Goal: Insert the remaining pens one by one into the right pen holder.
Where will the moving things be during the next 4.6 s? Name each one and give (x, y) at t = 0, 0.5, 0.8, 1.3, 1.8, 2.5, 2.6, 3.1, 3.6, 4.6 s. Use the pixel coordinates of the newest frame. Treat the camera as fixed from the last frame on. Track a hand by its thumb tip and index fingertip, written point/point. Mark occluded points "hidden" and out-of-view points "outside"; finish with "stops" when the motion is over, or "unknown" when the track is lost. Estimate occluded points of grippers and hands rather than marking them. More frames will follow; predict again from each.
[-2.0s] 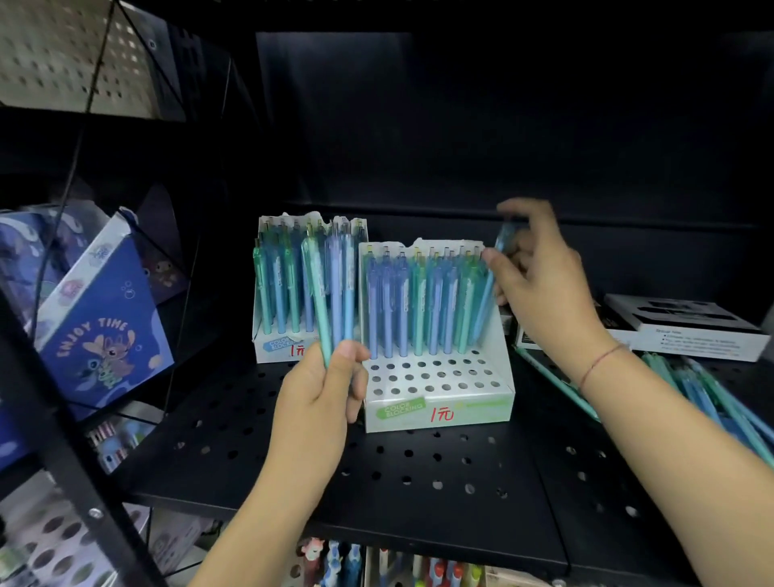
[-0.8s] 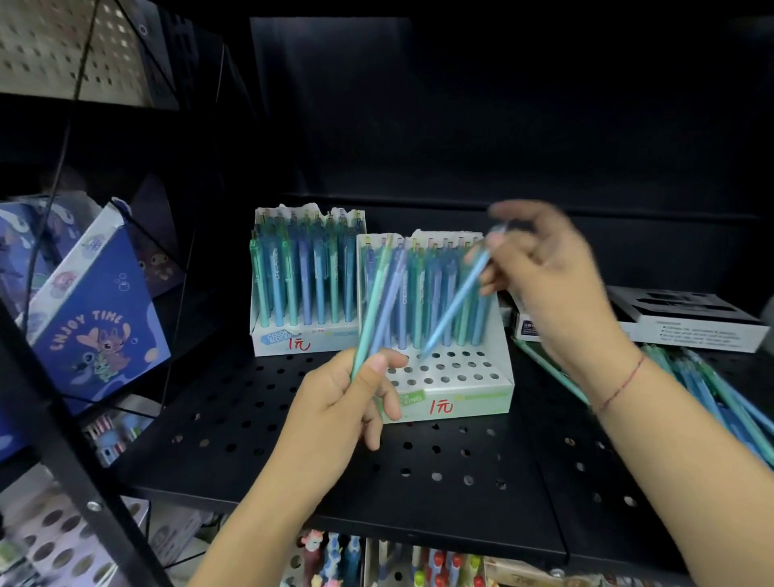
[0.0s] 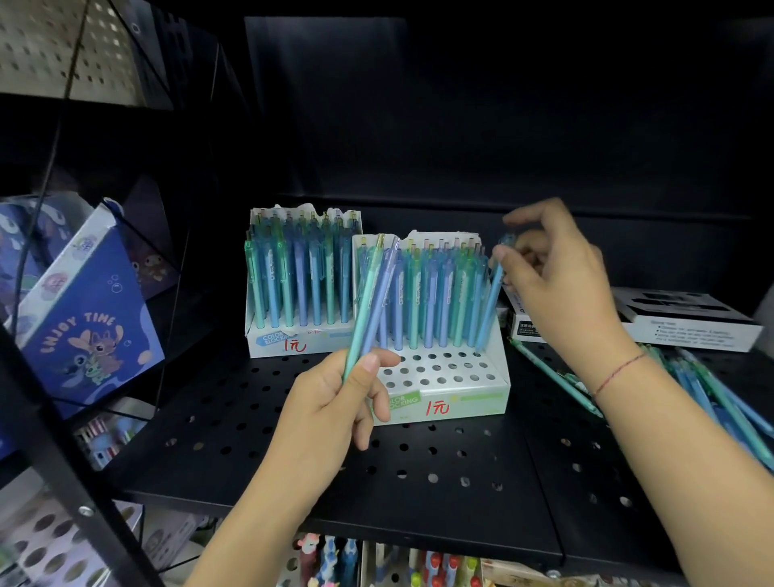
blue pen: (493, 294) (484, 304) (486, 313) stops
lavender pen: (380, 303) (383, 304) (395, 309) (469, 276) (479, 289) (468, 308) stops
green pen: (364, 307) (369, 308) (383, 312) (376, 312) (371, 310) (374, 312) (376, 312) (442, 294) (470, 296) (455, 304)
left hand: (371, 353)/(400, 360) (371, 355)/(403, 362) (384, 359)/(414, 367) (378, 356)/(410, 360) (375, 354)/(407, 356) (377, 356)/(409, 360) (379, 357)/(412, 363) (386, 356)/(386, 341) (389, 365)/(349, 309) (386, 365)/(346, 313)
right hand: (496, 244)/(504, 222) (486, 258)/(480, 255) (474, 251)/(471, 239) (482, 242)/(497, 204) (474, 259)/(478, 214) (469, 258)/(467, 249) (471, 254)/(468, 244) (468, 246)/(463, 216) (473, 251)/(475, 229) (599, 340)/(617, 329)

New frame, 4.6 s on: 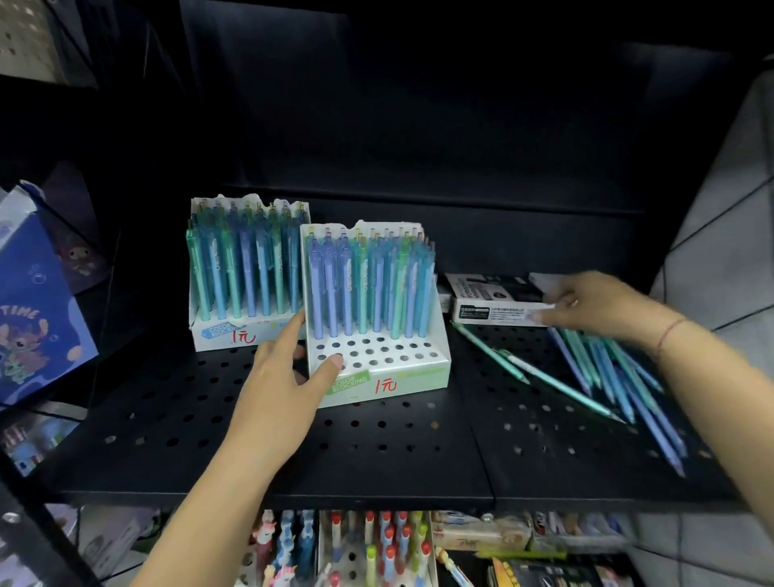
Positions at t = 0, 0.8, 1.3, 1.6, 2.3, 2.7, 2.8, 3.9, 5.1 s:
green pen: (560, 386) (560, 386) (560, 386) (560, 386) (507, 354) (493, 303) (455, 304) (382, 274) (368, 309)
lavender pen: (568, 359) (568, 359) (551, 365) (542, 369) (530, 377) (490, 339) (447, 335) (307, 326) (335, 323)
green pen: (490, 352) (490, 352) (490, 352) (490, 352) (485, 355) (461, 288) (423, 271) (292, 263) (324, 269)
left hand: (338, 349)/(297, 301) (337, 349)/(299, 300) (338, 349)/(300, 300) (337, 349)/(299, 300) (339, 349)/(301, 298) (339, 322)/(343, 294) (387, 327)/(415, 320) (310, 326)/(336, 334) (330, 332)/(355, 335)
right hand: (527, 318)/(542, 308) (527, 338)/(538, 343) (535, 361)/(548, 361) (516, 349)/(520, 356) (477, 360)/(504, 348) (460, 304)/(473, 319) (419, 299)/(430, 312) (373, 274)/(384, 194) (338, 289)/(330, 258)

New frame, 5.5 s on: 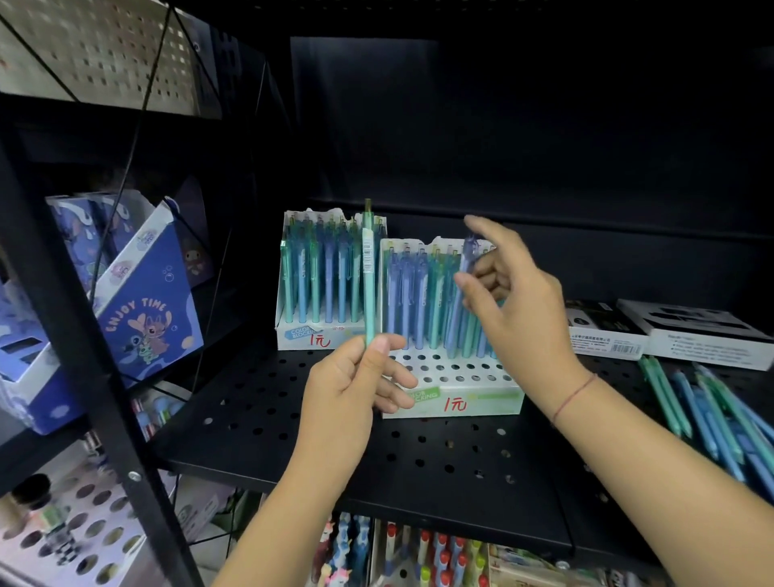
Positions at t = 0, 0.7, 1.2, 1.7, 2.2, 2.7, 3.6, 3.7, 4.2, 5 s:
lavender pen: (461, 294) (453, 312) stops
green pen: (369, 276) (386, 280) (420, 297) (442, 296) (441, 302) stops
left hand: (384, 339)/(411, 344) (389, 340)/(416, 343) (411, 353)/(419, 395) (415, 365)/(377, 306) (419, 368)/(384, 304) (423, 371)/(391, 306) stops
right hand: (459, 275)/(468, 214) (446, 279)/(446, 248) (424, 252)/(423, 207) (437, 263)/(447, 232) (432, 271)/(439, 240) (439, 277)/(436, 243) (686, 417)/(735, 425) (679, 419)/(718, 423) (671, 401)/(714, 421) (732, 444)/outside

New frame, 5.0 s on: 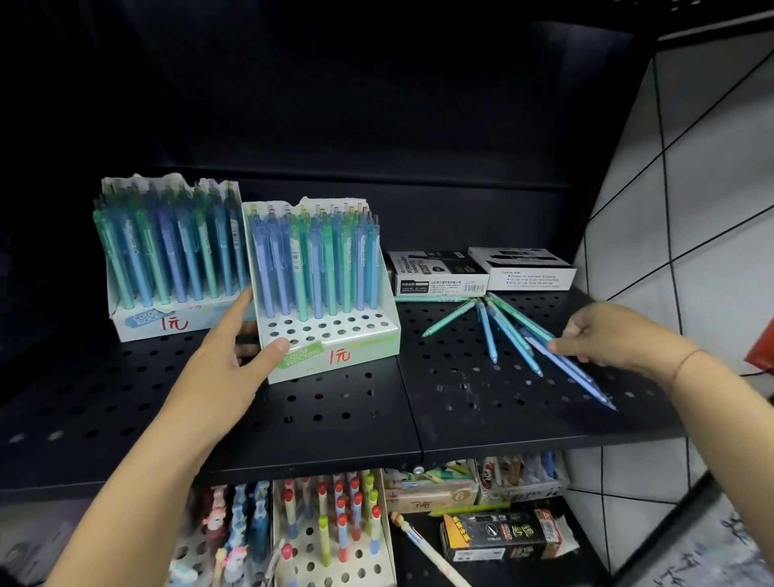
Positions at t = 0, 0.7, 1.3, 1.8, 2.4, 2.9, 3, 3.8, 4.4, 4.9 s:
green pen: (526, 322) (543, 343) (554, 347) (435, 266) (287, 210) (287, 249) (286, 248) (270, 276) stops
lavender pen: (571, 372) (566, 374) (566, 373) (419, 272) (180, 235) (203, 266) (204, 266) (243, 266) (289, 230) (263, 275)
lavender pen: (576, 367) (569, 365) (559, 361) (414, 285) (172, 258) (192, 280) (194, 280) (230, 287) (183, 287) (202, 282)
left hand: (287, 334)/(250, 276) (288, 332)/(249, 275) (288, 332)/(248, 275) (279, 289)/(269, 254) (206, 294)/(239, 302) (219, 315)/(248, 322) (221, 316)/(250, 323) (241, 320)/(269, 323) (204, 317)/(239, 317) (217, 317)/(250, 318)
right hand: (541, 346)/(569, 356) (532, 356)/(563, 358) (532, 365)/(568, 344) (402, 272)/(411, 288) (264, 234)/(278, 185) (272, 259)/(287, 152) (273, 259)/(291, 150) (282, 230)/(279, 189) (292, 190)/(302, 139) (257, 239)/(247, 203)

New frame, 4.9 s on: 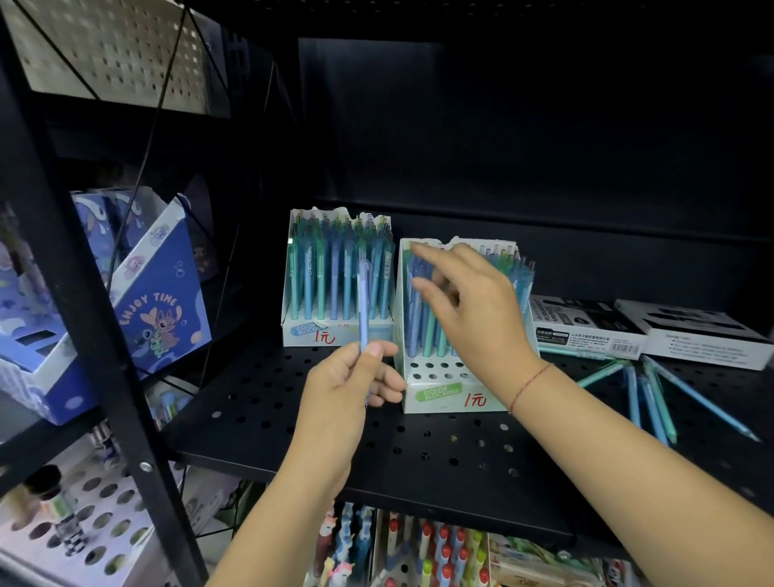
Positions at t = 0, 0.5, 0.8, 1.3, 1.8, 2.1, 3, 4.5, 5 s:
lavender pen: (364, 309) (405, 317) (455, 286) (428, 314) (416, 316) (416, 316) (416, 316) hidden hidden
blue pen: (701, 399) (701, 399) (701, 399) (701, 399) (701, 399) (701, 399) outside (465, 294) (445, 307)
green pen: (662, 404) (662, 404) (662, 404) (662, 404) (662, 404) (662, 404) (760, 441) (397, 297) (391, 305)
blue pen: (653, 409) (653, 409) (653, 409) (653, 409) (653, 409) (653, 409) (759, 459) (390, 293) (383, 295)
blue pen: (633, 396) (633, 396) (633, 396) (633, 396) (633, 396) (633, 396) (727, 439) (376, 298) (371, 300)
left hand: (375, 343)/(402, 349) (403, 358)/(427, 366) (408, 362)/(387, 322) (420, 376)/(401, 323) (416, 378)/(397, 326) (417, 377)/(399, 325) (419, 381)/(399, 329) (391, 326)/(414, 340) (382, 334)/(406, 346)
right hand: (417, 275)/(413, 242) (403, 296)/(395, 249) (470, 239)/(487, 209) (435, 271)/(436, 244) (466, 261)/(462, 244) (619, 346)/(677, 376) (686, 437)/(727, 431) (455, 245)/(438, 255) (428, 277)/(447, 233)

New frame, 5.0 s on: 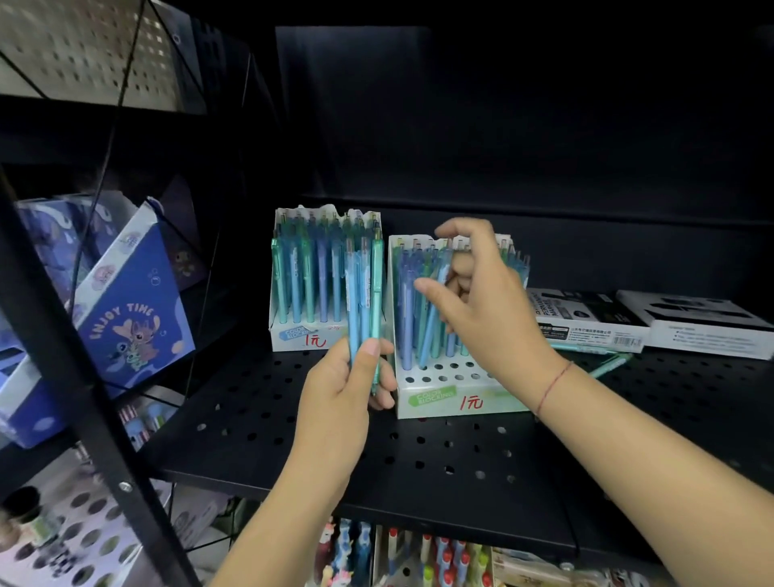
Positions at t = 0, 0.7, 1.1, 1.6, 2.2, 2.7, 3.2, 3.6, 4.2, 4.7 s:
green pen: (376, 309) (405, 315) (454, 287) (448, 307) (442, 312) stops
blue pen: (365, 300) (392, 317) (381, 315) (380, 313) (408, 323) (429, 307) (472, 296) (463, 312) stops
blue pen: (353, 305) (377, 319) (367, 316) (368, 315) (395, 324) (392, 327) (362, 311) (365, 317) (422, 325) (498, 306)
left hand: (370, 338)/(396, 349) (390, 351)/(415, 363) (380, 349)/(407, 356) (380, 350)/(409, 360) (404, 360)/(431, 370) (402, 360)/(430, 364) (376, 350)/(405, 344) (379, 351)/(408, 347) (427, 351)/(453, 350) (411, 347)/(388, 317)
right hand: (417, 276)/(435, 230) (436, 254)/(428, 239) (473, 240)/(463, 226) (445, 272)/(451, 235) (415, 291)/(410, 262) (433, 276)/(425, 234) (472, 258)/(478, 225) (460, 270)/(462, 249) (429, 280)/(408, 258) (500, 265)/(495, 250)

